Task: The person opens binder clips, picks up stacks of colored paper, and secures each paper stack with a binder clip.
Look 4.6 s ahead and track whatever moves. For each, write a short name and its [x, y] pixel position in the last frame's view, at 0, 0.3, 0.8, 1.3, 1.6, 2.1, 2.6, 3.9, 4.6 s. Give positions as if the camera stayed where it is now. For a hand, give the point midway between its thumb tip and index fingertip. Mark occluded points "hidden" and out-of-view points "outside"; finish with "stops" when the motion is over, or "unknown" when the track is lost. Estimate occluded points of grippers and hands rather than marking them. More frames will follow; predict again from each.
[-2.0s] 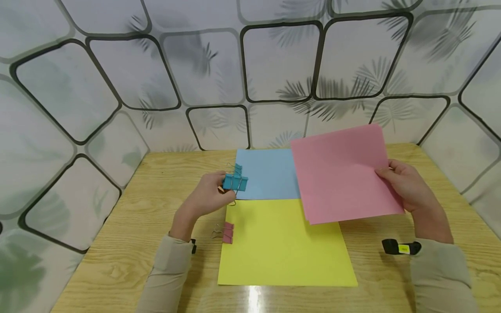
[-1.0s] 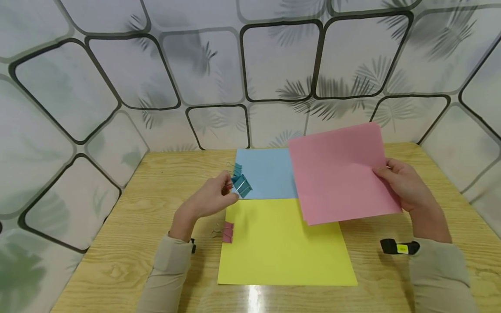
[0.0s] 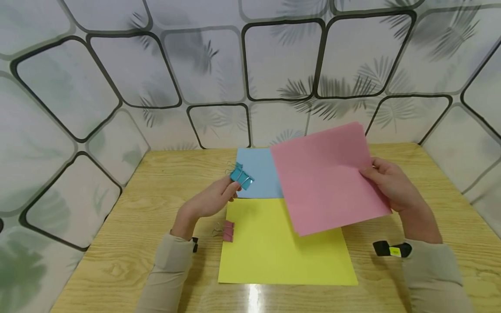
large blue binder clip: [242, 177] [245, 179] [251, 183] [256, 187] [260, 189] [263, 191] [263, 192] stops
pink paper stack: [329, 179] [327, 179] [324, 181] [321, 182] [321, 183] [320, 183] [321, 182] [312, 184] [312, 186]
left hand: [239, 188] [240, 188] [243, 190] [248, 194] [255, 193] [256, 197] [255, 198] [260, 195] [259, 198]
right hand: [357, 166] [354, 166] [350, 167] [347, 166] [347, 166] [347, 167] [348, 166] [340, 168] [336, 169]

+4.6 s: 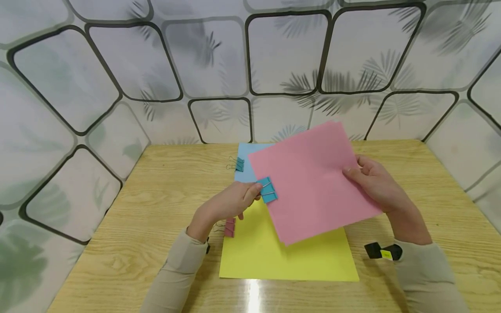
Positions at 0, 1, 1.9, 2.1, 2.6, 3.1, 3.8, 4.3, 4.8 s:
large blue binder clip: [268, 190] [267, 189] [268, 192] [268, 193] [269, 194] [267, 193] [266, 191] [264, 184] [261, 180]
left hand: [261, 194] [261, 193] [262, 194] [262, 195] [259, 198] [261, 195] [257, 198] [253, 186] [249, 178]
right hand: [340, 166] [337, 165] [335, 177] [334, 179] [336, 178] [336, 178] [337, 176] [337, 176] [337, 180]

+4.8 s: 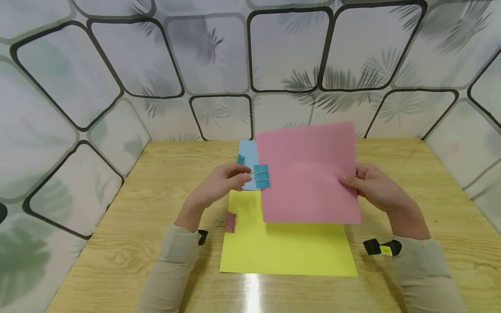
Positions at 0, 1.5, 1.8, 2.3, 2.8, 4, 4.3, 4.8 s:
large blue binder clip: [261, 177] [274, 177] [281, 169] [303, 168] [317, 164] [348, 173] [354, 175] [361, 180]
pink paper stack: [308, 175] [322, 174] [327, 169] [349, 167] [365, 166] [394, 176] [399, 178] [404, 183]
left hand: [250, 174] [259, 179] [266, 170] [287, 170] [302, 164] [335, 171] [340, 173] [345, 179]
right hand: [337, 177] [352, 172] [361, 172] [382, 167] [398, 166] [424, 176] [431, 178] [436, 182]

